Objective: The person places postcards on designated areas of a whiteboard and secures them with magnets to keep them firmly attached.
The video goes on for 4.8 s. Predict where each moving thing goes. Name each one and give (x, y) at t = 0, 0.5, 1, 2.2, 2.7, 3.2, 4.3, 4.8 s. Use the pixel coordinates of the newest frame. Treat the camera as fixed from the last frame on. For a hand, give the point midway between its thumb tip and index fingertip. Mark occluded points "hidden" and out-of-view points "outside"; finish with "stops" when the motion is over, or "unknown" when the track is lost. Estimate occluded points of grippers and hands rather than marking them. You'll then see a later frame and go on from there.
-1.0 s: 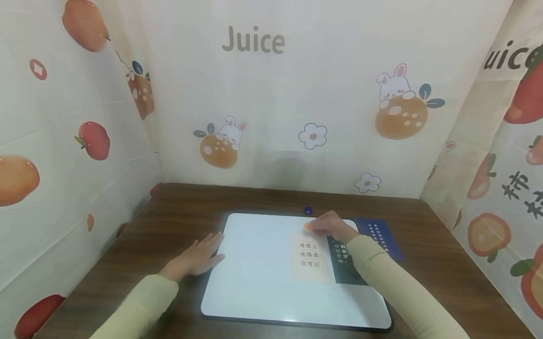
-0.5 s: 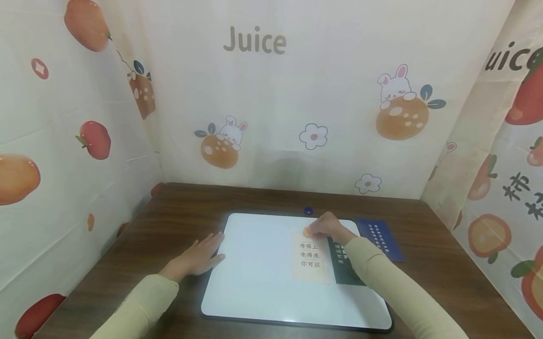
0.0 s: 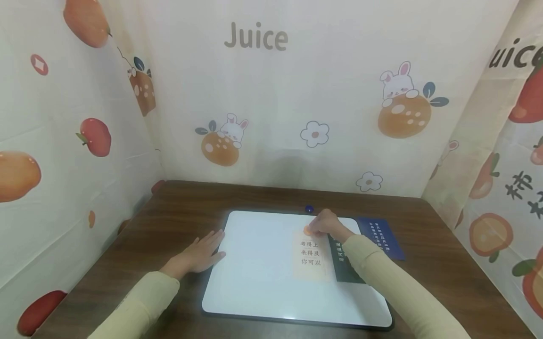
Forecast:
right hand: (311, 229) (311, 229) (310, 229) (341, 220) (365, 219) (382, 225) (391, 235) (390, 237)

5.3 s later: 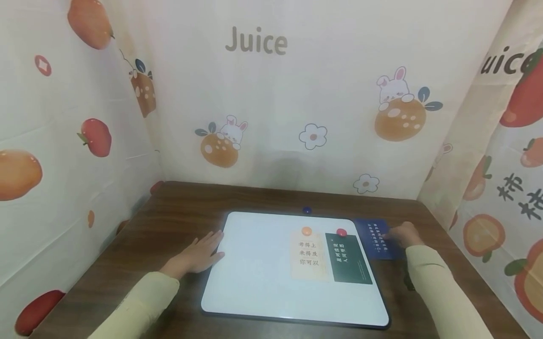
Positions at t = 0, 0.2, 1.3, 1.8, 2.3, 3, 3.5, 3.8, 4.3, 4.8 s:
dark blue postcard: (378, 239) (377, 239) hidden (373, 233) (360, 235) (342, 238) (330, 238) (322, 238) (310, 238) (298, 238)

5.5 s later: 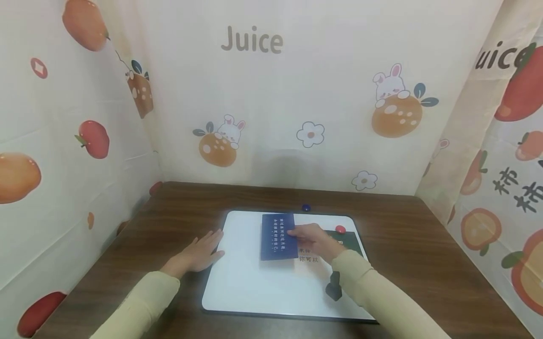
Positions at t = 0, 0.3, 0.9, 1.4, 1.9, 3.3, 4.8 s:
dark blue postcard: (279, 236) (273, 238) (268, 242) (268, 245) stops
right hand: (290, 233) (286, 234) (282, 237) (282, 240) (281, 243) (282, 244) (315, 206)

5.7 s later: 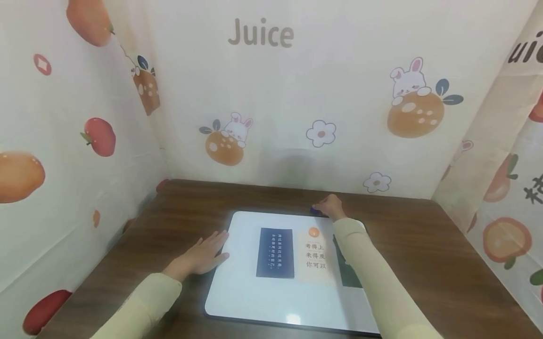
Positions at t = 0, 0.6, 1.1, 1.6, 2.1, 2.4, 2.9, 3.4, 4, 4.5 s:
blue round magnet: (315, 211) (315, 211) (314, 209) (309, 209) (298, 216) (290, 219) (281, 223) (277, 226) stops
right hand: (318, 209) (316, 210) (316, 209) (311, 209) (299, 215) (290, 218) (281, 223) (277, 226) stops

